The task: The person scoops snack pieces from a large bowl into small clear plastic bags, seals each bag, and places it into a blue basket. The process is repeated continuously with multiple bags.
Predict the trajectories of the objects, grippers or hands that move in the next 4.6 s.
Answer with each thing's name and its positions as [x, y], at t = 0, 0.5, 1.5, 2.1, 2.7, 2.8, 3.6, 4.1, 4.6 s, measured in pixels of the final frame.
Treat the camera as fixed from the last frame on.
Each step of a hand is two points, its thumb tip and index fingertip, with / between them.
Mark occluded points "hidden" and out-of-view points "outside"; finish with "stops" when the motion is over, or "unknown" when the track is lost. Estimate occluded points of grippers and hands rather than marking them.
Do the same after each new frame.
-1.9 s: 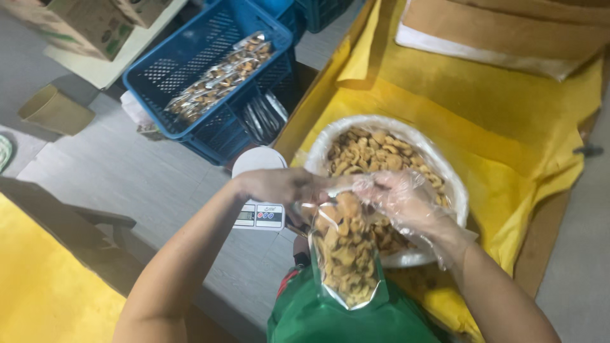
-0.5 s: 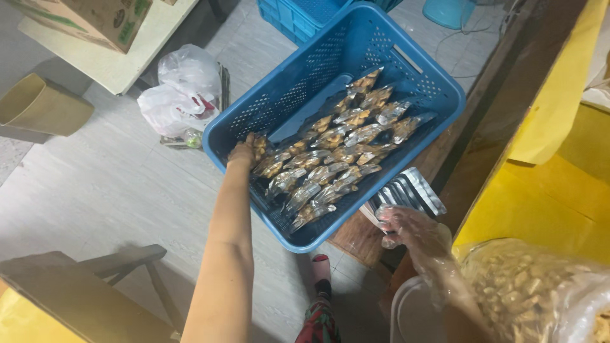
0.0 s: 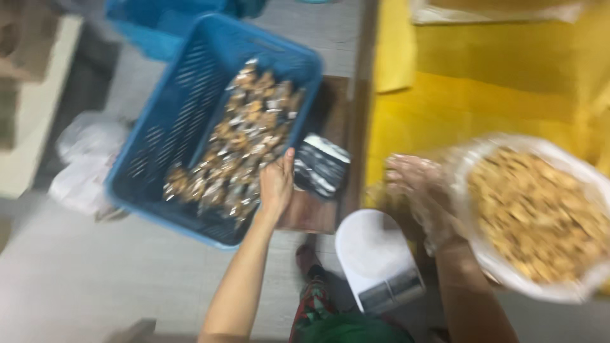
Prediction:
large plastic bag of snack pieces: [536, 215] [565, 194] [573, 189] [527, 181] [523, 180] [515, 180] [522, 183] [565, 190] [554, 196]
left hand: [287, 155]/[290, 169] [475, 166]/[441, 131] [424, 145]/[423, 145] [415, 139]/[412, 142] [446, 142]/[436, 138] [435, 136]/[431, 138] [390, 161]/[391, 175] [452, 219]/[444, 232] [440, 233]/[444, 223]
right hand: [402, 162]/[391, 156] outside outside [594, 132]/[570, 135] [545, 140]/[536, 129] [544, 130]/[532, 128] [606, 175]/[586, 174] outside/[601, 215] [595, 247]/[591, 236]

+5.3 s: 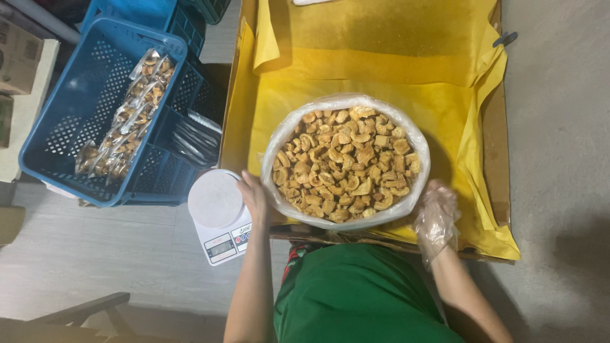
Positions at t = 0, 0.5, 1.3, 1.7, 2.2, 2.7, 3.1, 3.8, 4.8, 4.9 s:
clear zip pouch with silver back: hidden hidden hidden hidden [214, 144] [198, 128] [310, 109] [315, 120] [329, 130] [332, 130]
left hand: [248, 170]/[250, 172] [261, 119]/[267, 131] [253, 108]/[250, 108] [173, 162]/[158, 167] [203, 162]/[205, 168] [227, 146]/[230, 143] [325, 136]/[320, 136] [329, 151]/[338, 126] [265, 124]/[268, 111] [276, 126]/[274, 114]
right hand: [428, 184]/[426, 184] [419, 116]/[420, 114] [392, 85]/[392, 75] [339, 142]/[340, 132] [323, 152]/[328, 144] [320, 146]/[318, 138] [339, 137]/[331, 137] [348, 131]/[345, 131] [401, 142]/[379, 119] [393, 154]/[371, 127]

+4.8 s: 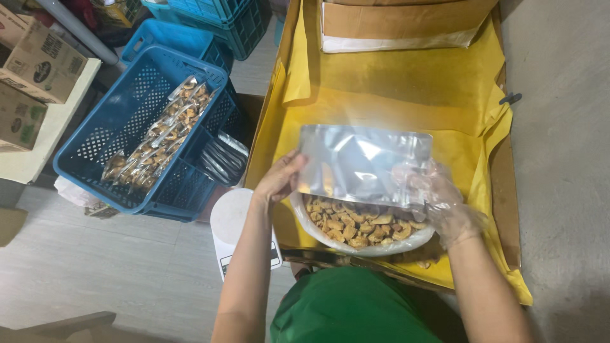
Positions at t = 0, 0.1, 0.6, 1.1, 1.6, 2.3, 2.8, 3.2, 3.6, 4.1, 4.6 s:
clear zip pouch with silver back: [364, 166] [367, 166] [376, 162] [369, 163] [373, 165] [372, 171] [394, 162] [371, 140] [310, 128] [308, 134] [307, 139]
left hand: [305, 155]/[305, 144] [314, 157]/[310, 147] [299, 150]/[297, 140] [300, 154]/[310, 145] [316, 160]/[319, 147] [328, 161]/[322, 157] [325, 150]/[328, 152] [352, 129]/[365, 118] [279, 137]/[308, 103] [278, 144]/[305, 109] [278, 151]/[300, 112]
right hand: [434, 183]/[413, 160] [425, 193]/[405, 167] [438, 199]/[421, 180] [440, 168]/[422, 160] [415, 177]/[408, 163] [400, 179]/[401, 168] [440, 161]/[431, 160] [386, 135]/[373, 119] [358, 185]/[373, 149] [360, 208]/[350, 173] [381, 203]/[365, 178]

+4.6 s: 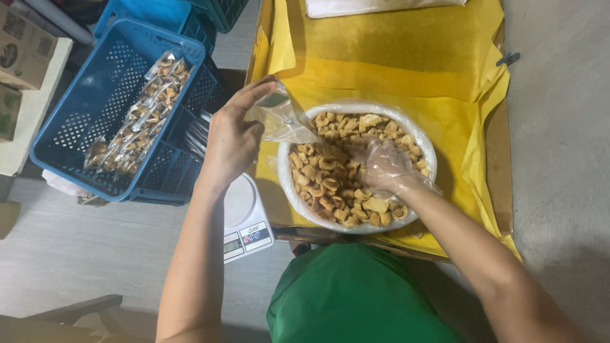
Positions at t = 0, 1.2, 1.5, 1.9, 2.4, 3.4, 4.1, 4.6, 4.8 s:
clear zip pouch with silver back: [284, 116] [378, 126] [375, 127] [374, 125] [380, 121] [302, 109] [318, 114] [330, 106] [330, 104]
handful of snack pieces: hidden [442, 41] [417, 66] [412, 72] hidden hidden hidden hidden hidden
left hand: [254, 130]/[275, 86] [392, 113]/[391, 80] [393, 107]/[387, 73] [393, 103]/[387, 71] [374, 106]/[375, 71] [283, 112]/[283, 72] [300, 120]/[303, 81] [313, 110]/[316, 71] [311, 108]/[315, 68]
right hand: [369, 179]/[352, 154] [471, 30]/[453, 15] [436, 49]/[412, 49] [427, 37]/[405, 39] [423, 55]/[418, 40] [389, 135]/[380, 133] [396, 121]/[389, 115] [430, 189]/[427, 189] [433, 211]/[438, 213]

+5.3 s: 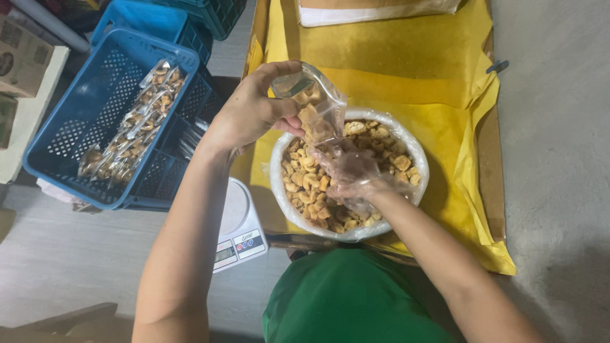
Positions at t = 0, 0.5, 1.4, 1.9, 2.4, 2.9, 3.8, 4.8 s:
clear zip pouch with silver back: [313, 105] [301, 111] [358, 146] [365, 140] [357, 123] [337, 121] [333, 125] [364, 130]
left hand: [295, 112]/[298, 71] [285, 116]/[287, 77] [367, 132]/[367, 95] [366, 119]/[365, 90] [344, 120]/[356, 92] [325, 121]/[332, 91] [316, 132]/[334, 86] [353, 111]/[365, 87]
right hand: [327, 189]/[318, 158] [336, 181]/[336, 171] [394, 73]/[399, 48] [367, 73]/[376, 46] [406, 89]/[409, 69] [352, 191]/[349, 157] [352, 173]/[346, 154] [407, 74]/[413, 48]

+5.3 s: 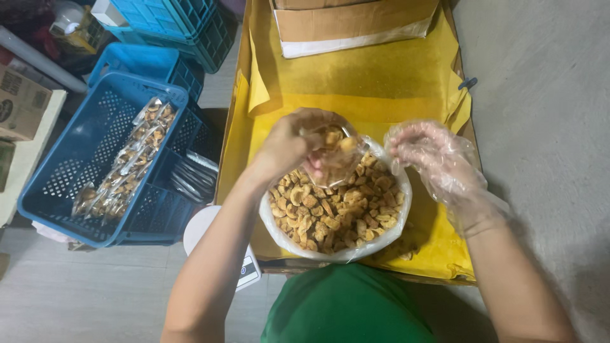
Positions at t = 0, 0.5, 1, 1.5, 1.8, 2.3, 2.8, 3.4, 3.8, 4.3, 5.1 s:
clear zip pouch with silver back: [335, 152] [326, 155] [331, 148] [335, 157] [315, 149] [220, 177] [170, 233] [147, 240] [161, 234] [177, 186] [320, 124]
left hand: [317, 143]/[335, 114] [319, 141]/[328, 116] [313, 153]/[329, 121] [311, 144]/[330, 121] [293, 148]/[312, 119] [192, 189]/[203, 157] [141, 242]/[134, 220] [160, 247]/[82, 216] [170, 256]/[136, 218] [153, 175]/[149, 169] [312, 95]/[312, 87]
right hand: [405, 147]/[405, 133] [371, 193]/[365, 170] [372, 187]/[360, 172] [360, 115]/[357, 92] [380, 124]/[375, 108] [338, 194]/[332, 180] [324, 201]/[320, 187] [315, 199]/[311, 185] [313, 199]/[308, 187] [316, 186]/[311, 173] [352, 167]/[340, 150]

